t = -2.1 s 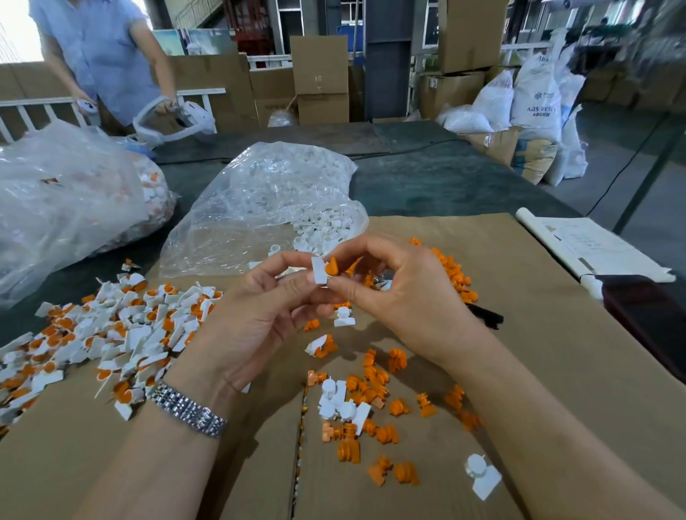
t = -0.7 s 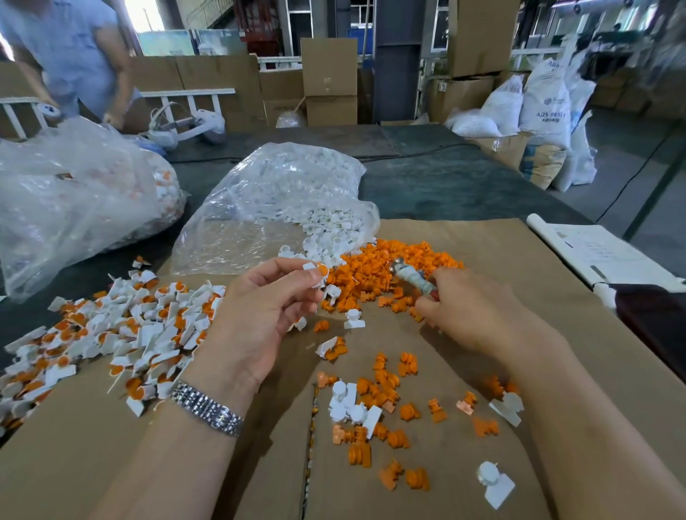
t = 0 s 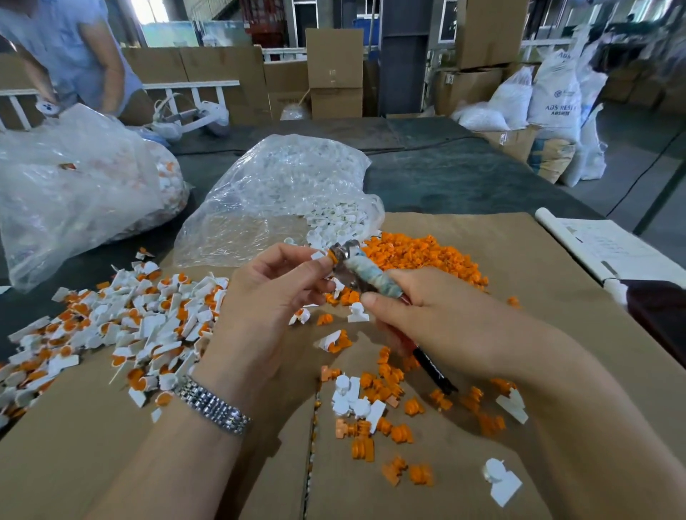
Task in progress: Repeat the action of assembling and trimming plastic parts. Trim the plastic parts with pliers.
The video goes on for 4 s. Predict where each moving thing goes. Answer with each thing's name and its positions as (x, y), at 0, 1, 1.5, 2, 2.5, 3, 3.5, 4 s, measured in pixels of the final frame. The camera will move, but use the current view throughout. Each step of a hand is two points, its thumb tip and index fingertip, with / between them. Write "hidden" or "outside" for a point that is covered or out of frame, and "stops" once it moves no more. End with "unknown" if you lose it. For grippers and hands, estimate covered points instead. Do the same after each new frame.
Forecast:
pliers with red and black handles: (388, 289) (424, 279) (411, 292) (455, 361) stops
white plastic part: (358, 313) (358, 313) (367, 330) (360, 325) (341, 275) (347, 280) (336, 270) (336, 271)
left hand: (327, 263)/(325, 263) (330, 293)/(342, 264) (370, 330)/(373, 316) (355, 311)/(363, 306) (337, 285)/(348, 266) (338, 283)/(349, 266) (334, 275)/(346, 253) (331, 273)/(341, 259)
right hand: (357, 292)/(384, 324) (403, 282)/(439, 272) (388, 302)/(423, 277) (369, 286)/(359, 285) (365, 264)/(367, 256) (359, 267)/(355, 262) (352, 282)/(347, 240) (349, 277)/(348, 251)

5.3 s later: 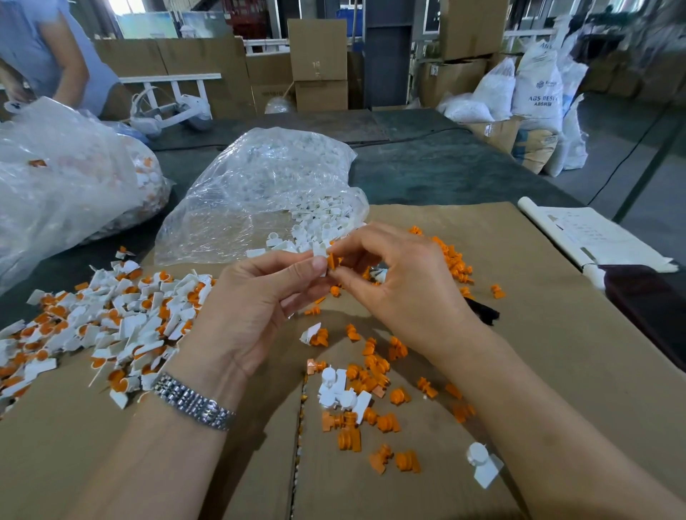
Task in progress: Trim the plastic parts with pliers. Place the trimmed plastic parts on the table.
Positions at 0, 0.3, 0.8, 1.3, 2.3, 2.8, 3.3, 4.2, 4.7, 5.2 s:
pliers with red and black handles: (480, 311) (480, 311) (400, 288) (385, 270) (339, 286) (397, 274) (470, 306) stops
white plastic part: (319, 253) (319, 253) (303, 256) (290, 241) (292, 243) hidden hidden hidden hidden hidden
orange plastic part: (331, 261) (331, 262) (314, 257) (302, 240) (300, 247) hidden hidden hidden hidden hidden
white plastic part: hidden hidden hidden hidden hidden hidden hidden (302, 263) (305, 258) (316, 270)
left hand: (321, 267)/(323, 262) (322, 268)/(323, 265) (308, 259)/(312, 257) (297, 243)/(299, 242) (293, 244)/(292, 251) (218, 262)/(220, 245) (308, 293)/(319, 288) (296, 267)/(301, 255) (301, 265)/(312, 249) (311, 275)/(318, 258)
right hand: (334, 268)/(334, 252) (333, 270)/(333, 254) (386, 298)/(423, 276) (369, 272)/(362, 290) (311, 276)/(343, 323) (380, 280)/(413, 273) (342, 277)/(339, 261) (331, 290)/(324, 279) (342, 279)/(332, 277) (336, 262)/(326, 258)

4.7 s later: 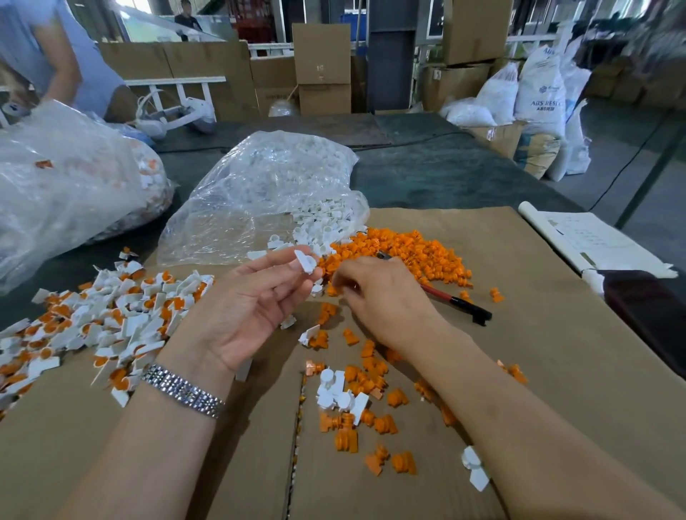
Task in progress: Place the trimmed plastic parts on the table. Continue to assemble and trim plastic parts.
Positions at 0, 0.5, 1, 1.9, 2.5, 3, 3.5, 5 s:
pliers with red and black handles: (437, 293) (437, 293) (437, 293) (437, 293) (437, 293) (437, 293) (397, 292) (348, 284)
white plastic part: (305, 261) (316, 272) (317, 265) (317, 256) (312, 260) (315, 256) (300, 252) (300, 250)
orange plastic part: hidden (325, 269) (326, 264) (327, 263) (323, 267) (325, 265) (308, 251) (309, 250)
left hand: (301, 267)/(312, 251) (311, 277)/(318, 260) (314, 272)/(326, 258) (318, 264)/(322, 258) (315, 271)/(318, 272) (316, 269)/(318, 269) (301, 253)/(304, 252) (305, 257)/(305, 264)
right hand: (342, 282)/(333, 280) (335, 265)/(326, 261) (332, 263)/(326, 254) (329, 268)/(326, 246) (322, 279)/(323, 250) (326, 272)/(329, 249) (380, 300)/(418, 281) (313, 280)/(351, 316)

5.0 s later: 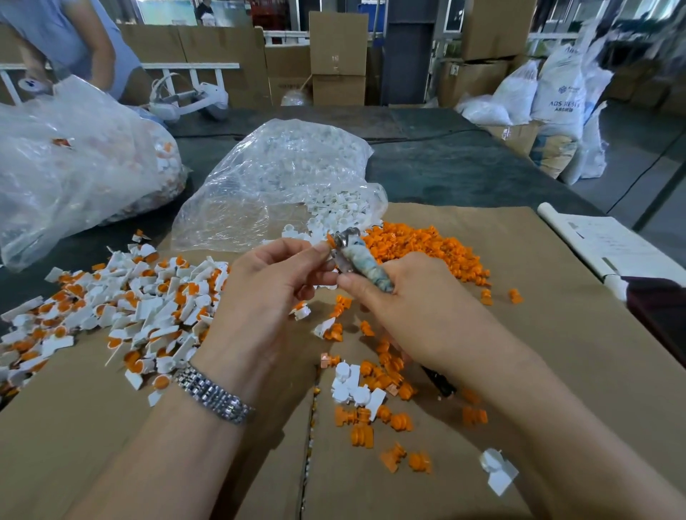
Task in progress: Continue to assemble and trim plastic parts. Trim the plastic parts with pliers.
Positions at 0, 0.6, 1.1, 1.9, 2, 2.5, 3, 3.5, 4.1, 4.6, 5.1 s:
pliers with red and black handles: (375, 277) (413, 271) (414, 279) (519, 308) stops
orange plastic part: (330, 240) (260, 238) hidden hidden hidden hidden hidden hidden hidden hidden hidden
white plastic part: hidden hidden hidden (313, 276) (315, 270) (333, 265) (279, 255) hidden hidden hidden hidden
white plastic part: hidden hidden hidden (325, 299) (325, 299) (325, 299) (325, 299) (324, 297) (345, 291) (349, 277) (339, 255)
orange plastic part: hidden hidden hidden hidden hidden (357, 241) (369, 242) (365, 253) (345, 273) (351, 267) (349, 248)
left hand: (325, 247)/(326, 255) (244, 229)/(253, 241) (289, 278)/(299, 270) (306, 256)/(311, 262) (306, 257)/(310, 257) (339, 279)/(334, 261) (279, 257)/(288, 244) (330, 295)/(336, 285) (336, 277)/(351, 276) (344, 281)/(347, 265) (337, 262)/(346, 246)
right hand: (335, 271)/(370, 310) (392, 274)/(425, 278) (388, 290)/(424, 270) (350, 290)/(350, 276) (355, 274)/(356, 263) (364, 257)/(357, 244) (379, 245)/(372, 237) (373, 255)/(364, 247) (353, 269)/(348, 263) (356, 264)/(353, 260) (360, 267)/(351, 237)

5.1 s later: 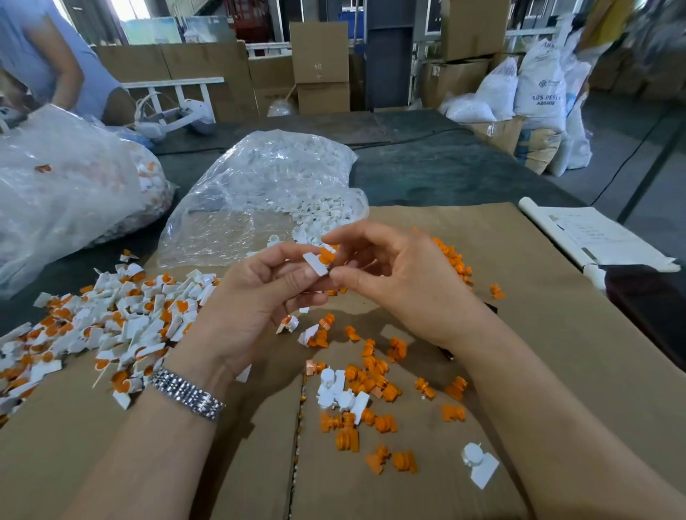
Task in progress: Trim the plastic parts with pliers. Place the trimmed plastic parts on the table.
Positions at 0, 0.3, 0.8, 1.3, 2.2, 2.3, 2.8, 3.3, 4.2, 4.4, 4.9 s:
pliers with red and black handles: (447, 353) (447, 353) (447, 353) (447, 353) (447, 353) (447, 353) (447, 353) (400, 295) (327, 290) (318, 289) (311, 293)
white plastic part: (315, 264) (314, 267) (310, 268) (311, 264) (312, 263) (311, 264) (312, 266) (303, 260) (288, 250) (283, 249) (259, 241)
orange plastic part: (326, 256) (327, 263) (322, 264) (324, 263) (325, 268) (323, 270) (325, 271) (315, 265) (299, 249) (296, 248) (272, 242)
left hand: (314, 271)/(323, 254) (312, 271)/(330, 253) (308, 271)/(326, 250) (310, 269)/(327, 250) (316, 270)/(318, 268) (315, 273)/(316, 271) (317, 277)/(318, 271) (310, 266)/(310, 260) (296, 254)/(288, 255) (294, 253)/(287, 253) (260, 240)/(263, 245)
right hand: (337, 274)/(326, 245) (331, 273)/(327, 254) (326, 273)/(328, 255) (323, 274)/(324, 253) (325, 276)/(327, 263) (323, 278)/(325, 265) (323, 280)/(325, 264) (392, 310)/(424, 293) (324, 290)/(337, 324) (307, 287)/(333, 325) (321, 260)/(323, 305)

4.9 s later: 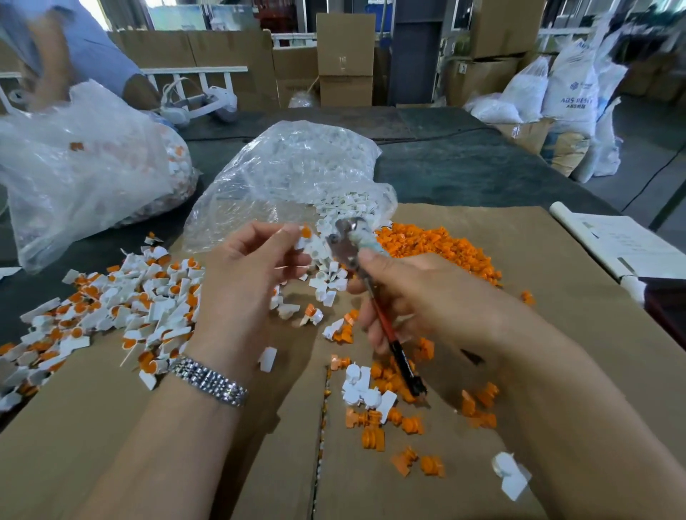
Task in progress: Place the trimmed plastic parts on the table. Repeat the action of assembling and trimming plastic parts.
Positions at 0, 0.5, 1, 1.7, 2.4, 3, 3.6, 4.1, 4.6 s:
pliers with red and black handles: (371, 285) (422, 273) (461, 345) (461, 345) (461, 345) (461, 345) (461, 345) (461, 345) (432, 255)
white plastic part: hidden hidden hidden (352, 257) (358, 260) (349, 252) (352, 251) (340, 254) (329, 247)
orange plastic part: hidden hidden hidden (363, 255) (363, 256) (362, 250) (365, 256) (351, 257) (338, 244)
left hand: (293, 229)/(296, 235) (334, 286)/(333, 276) (320, 259)/(325, 255) (345, 267)/(352, 252) (363, 265)/(363, 245) (350, 264)/(359, 239) (358, 260)/(358, 252) (347, 263)/(345, 255) (336, 246)/(331, 242)
right hand: (358, 252)/(355, 299) (400, 277)/(433, 270) (351, 300)/(340, 280) (370, 250)/(368, 249) (364, 250)/(366, 259) (365, 263)/(361, 242) (366, 269)/(364, 250) (392, 270)/(416, 254) (410, 261)/(414, 285)

